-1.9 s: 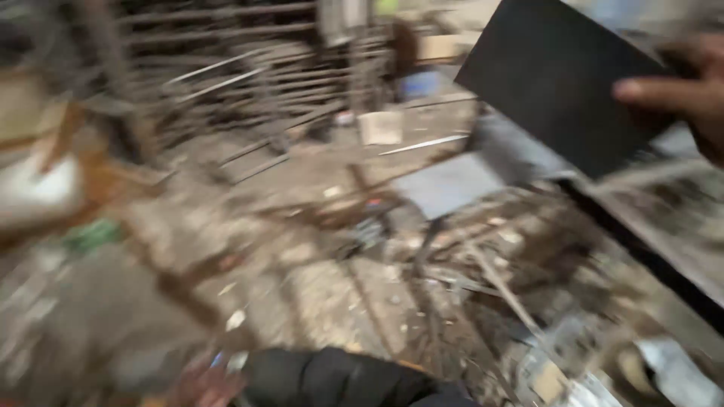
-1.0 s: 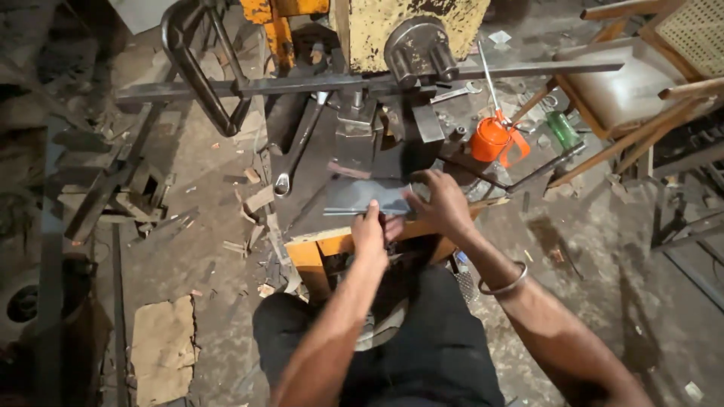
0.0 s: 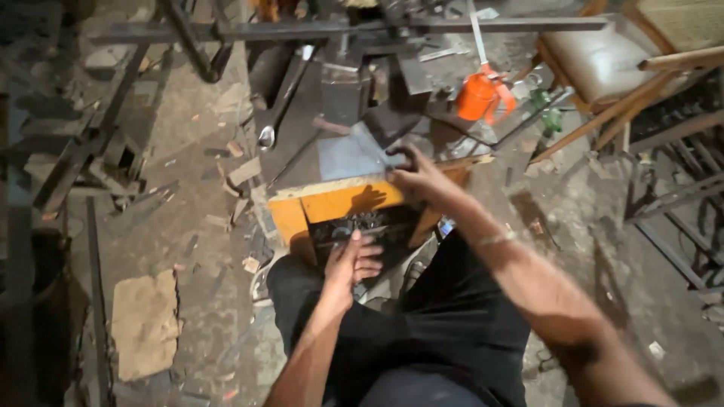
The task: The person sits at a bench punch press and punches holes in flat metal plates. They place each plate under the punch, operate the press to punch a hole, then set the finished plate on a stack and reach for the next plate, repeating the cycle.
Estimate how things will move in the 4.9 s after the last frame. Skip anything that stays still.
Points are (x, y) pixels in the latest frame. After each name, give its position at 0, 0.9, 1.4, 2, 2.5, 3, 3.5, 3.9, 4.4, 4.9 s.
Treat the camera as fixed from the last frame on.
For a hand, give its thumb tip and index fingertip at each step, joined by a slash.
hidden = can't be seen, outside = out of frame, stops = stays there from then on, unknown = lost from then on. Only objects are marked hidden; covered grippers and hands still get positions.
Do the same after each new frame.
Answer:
flat rectangular grey metal plate: (376, 150) (425, 71) (414, 54) (412, 50) (414, 49) (411, 50) (417, 48) (425, 50) (408, 54) (408, 52)
left hand: (354, 236)/(370, 240) (334, 138)/(316, 134) (343, 138)/(320, 124) (342, 136)/(319, 126) (341, 135)/(320, 126) (341, 133)/(319, 125) (344, 136)/(320, 132) (342, 133)/(322, 128) (335, 130)/(316, 126) (335, 131)/(316, 127)
right hand: (388, 177)/(388, 152) (435, 79)/(431, 77) (423, 56)/(419, 58) (417, 50)/(413, 54) (419, 49)/(415, 50) (416, 49)/(413, 53) (418, 49)/(418, 47) (420, 50)/(416, 47) (413, 53)/(412, 56) (414, 51)/(410, 51)

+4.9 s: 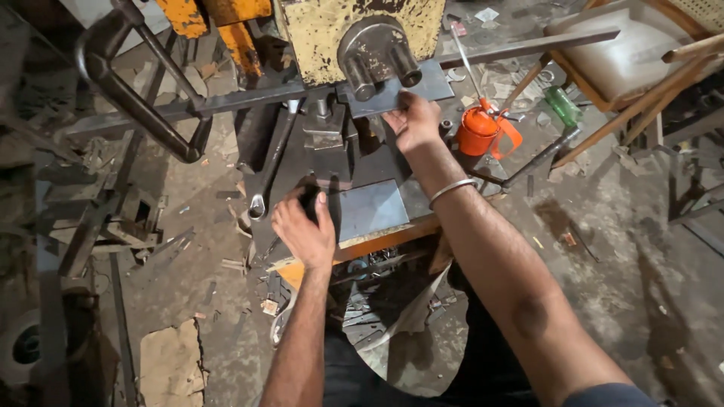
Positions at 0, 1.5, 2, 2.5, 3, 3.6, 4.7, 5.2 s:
flat rectangular grey metal plate: (398, 90) (423, 201) (422, 106) (413, 96) (403, 89) (409, 94) (402, 86) (410, 110)
left hand: (322, 195)/(302, 191) (398, 218)/(406, 210) (347, 200)/(325, 184) (358, 201)/(327, 183) (355, 201)/(326, 184) (354, 204)/(326, 189) (350, 200)/(320, 188) (355, 198)/(328, 175)
right hand: (404, 89)/(400, 89) (437, 226)/(440, 200) (426, 113)/(425, 110) (414, 102)/(414, 103) (401, 92)/(402, 92) (401, 97)/(403, 92) (400, 89)/(397, 92) (419, 120)/(411, 120)

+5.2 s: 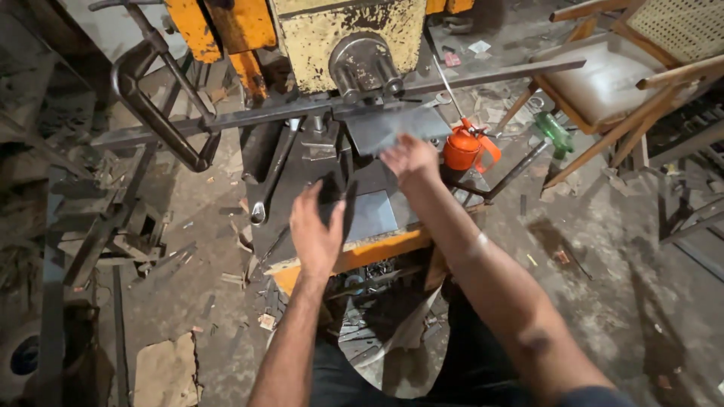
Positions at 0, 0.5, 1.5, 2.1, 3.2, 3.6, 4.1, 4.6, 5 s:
flat rectangular grey metal plate: (398, 128) (382, 207) (396, 120) (396, 106) (399, 111) (399, 107) (397, 108) (398, 165) (385, 207)
left hand: (343, 204)/(318, 182) (360, 210)/(362, 206) (337, 208)/(307, 189) (336, 206)/(306, 189) (330, 210)/(304, 194) (328, 206)/(303, 195) (332, 208)/(306, 196) (345, 214)/(344, 214) (365, 212)/(376, 214)
right hand: (406, 137)/(399, 137) (408, 241)/(401, 257) (407, 128)/(407, 133) (404, 109)/(402, 116) (404, 117)/(401, 119) (404, 113)/(403, 119) (404, 111)/(400, 117) (414, 167)/(416, 170) (402, 239)/(410, 209)

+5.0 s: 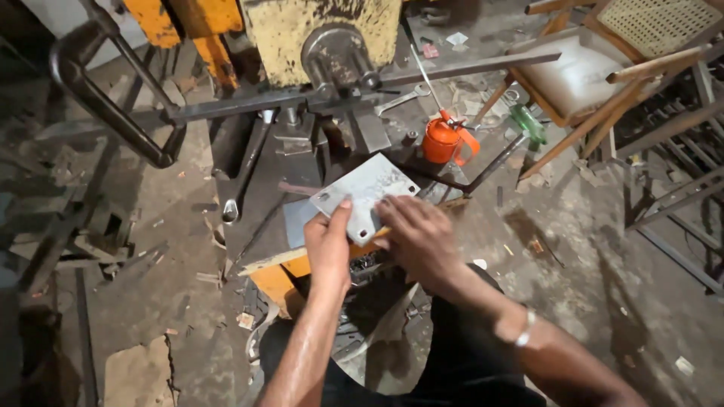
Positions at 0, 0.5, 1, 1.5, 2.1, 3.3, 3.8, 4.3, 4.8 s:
flat rectangular grey metal plate: (365, 198) (381, 118) (376, 103) (376, 99) (380, 99) (373, 100) stops
left hand: (346, 204)/(357, 206) (306, 194)/(282, 181) (308, 193)/(281, 177) (308, 194)/(280, 180) (305, 193)/(278, 179) (305, 194)/(278, 180) (304, 194)/(277, 180) (302, 193)/(277, 181) (301, 188)/(278, 178)
right hand: (383, 230)/(390, 200) (398, 126)/(397, 132) (392, 104)/(389, 113) (389, 100)/(387, 108) (388, 98)/(390, 104) (379, 100)/(383, 102) stops

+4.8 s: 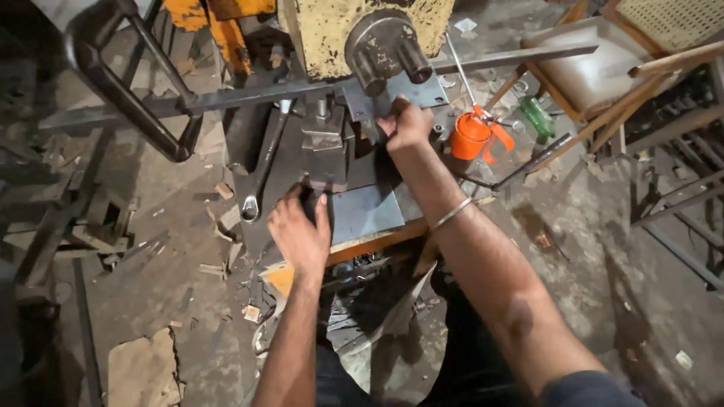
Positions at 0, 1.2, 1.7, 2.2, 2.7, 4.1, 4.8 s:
flat rectangular grey metal plate: (396, 95) (390, 93) (417, 191) (427, 260) (432, 239) hidden (383, 216)
flat rectangular grey metal plate: (362, 214) (362, 214) (362, 214) (362, 214) (353, 222) (410, 205) (405, 101)
left hand: (322, 197)/(297, 186) (323, 200)/(297, 192) (320, 208)/(302, 196) (355, 290)/(371, 269) (360, 253)/(333, 231) (415, 256)/(373, 189) (329, 202)/(292, 184)
right hand: (399, 96)/(403, 100) (398, 98)/(399, 99) (436, 198)/(435, 190) (459, 267)/(453, 255) (449, 240)/(447, 235) (409, 219)/(401, 217) (414, 107)/(409, 112)

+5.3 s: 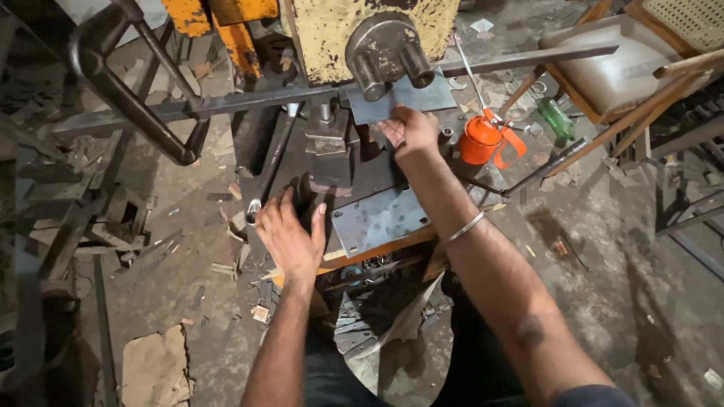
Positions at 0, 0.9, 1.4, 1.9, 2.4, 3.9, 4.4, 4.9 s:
flat rectangular grey metal plate: (400, 98) (399, 101) (398, 101) (396, 101) (392, 96) (417, 133) (407, 100) (404, 98)
left hand: (322, 206)/(287, 189) (318, 207)/(288, 191) (308, 205)/(280, 191) (310, 204)/(280, 193) (308, 205)/(280, 194) (321, 210)/(306, 197) stops
right hand: (400, 106)/(399, 108) (393, 110)/(394, 109) (399, 108)/(396, 109) (395, 106)/(394, 112) (394, 104)/(394, 106) (431, 144)/(427, 141) (409, 105)/(409, 111) (405, 100)/(405, 101)

